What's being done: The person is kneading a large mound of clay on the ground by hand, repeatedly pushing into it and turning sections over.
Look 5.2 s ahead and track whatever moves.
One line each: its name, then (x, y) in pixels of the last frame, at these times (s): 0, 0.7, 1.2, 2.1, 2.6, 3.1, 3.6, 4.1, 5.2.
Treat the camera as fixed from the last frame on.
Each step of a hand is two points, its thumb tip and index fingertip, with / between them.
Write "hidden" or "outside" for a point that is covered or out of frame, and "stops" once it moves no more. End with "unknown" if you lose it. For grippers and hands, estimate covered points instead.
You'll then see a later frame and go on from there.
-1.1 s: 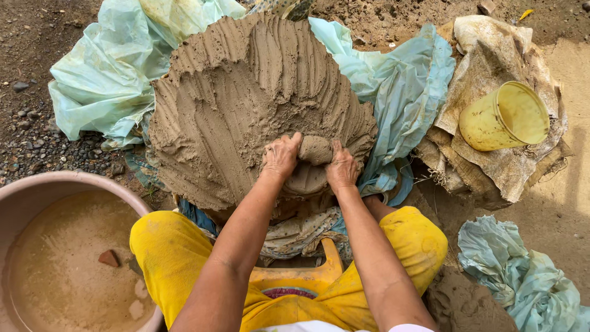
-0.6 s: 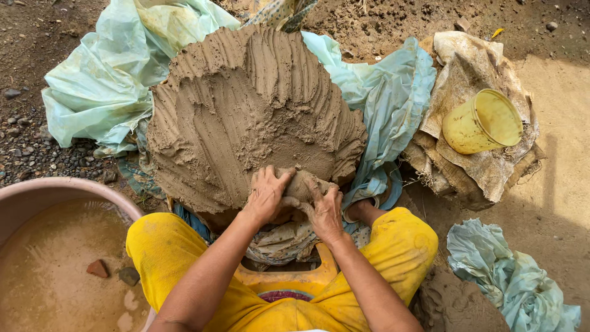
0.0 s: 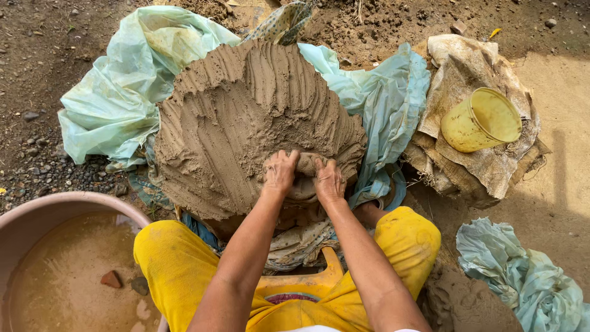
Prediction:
small lump of brown clay: (307, 168) (417, 231) hidden hidden hidden hidden hidden hidden hidden
left hand: (283, 165)/(293, 153) (396, 227)/(424, 207) outside (415, 328)/(450, 317) (227, 220)/(220, 179) (225, 214)/(225, 172) (225, 210)/(232, 174) (239, 217)/(237, 184) (241, 189)/(197, 156)
right hand: (317, 171)/(321, 159) (428, 258)/(465, 249) outside outside outside outside outside outside/(510, 321) (365, 196)/(368, 138)

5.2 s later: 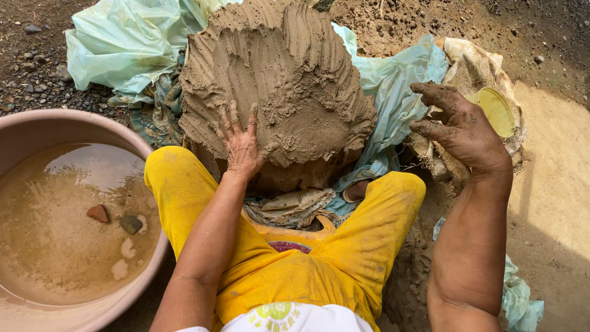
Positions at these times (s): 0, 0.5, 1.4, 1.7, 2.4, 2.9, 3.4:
left hand: (280, 145)/(253, 106) (337, 212)/(304, 149) (336, 251)/(337, 240) (320, 225)/(318, 216) (286, 98)/(264, 71) (290, 150)/(283, 122) (275, 151)/(261, 125)
right hand: (411, 127)/(418, 85) (313, 233)/(314, 220) (408, 214)/(363, 198) (379, 216)/(355, 207) (413, 104)/(453, 82) (299, 148)/(311, 128) (382, 115)/(410, 101)

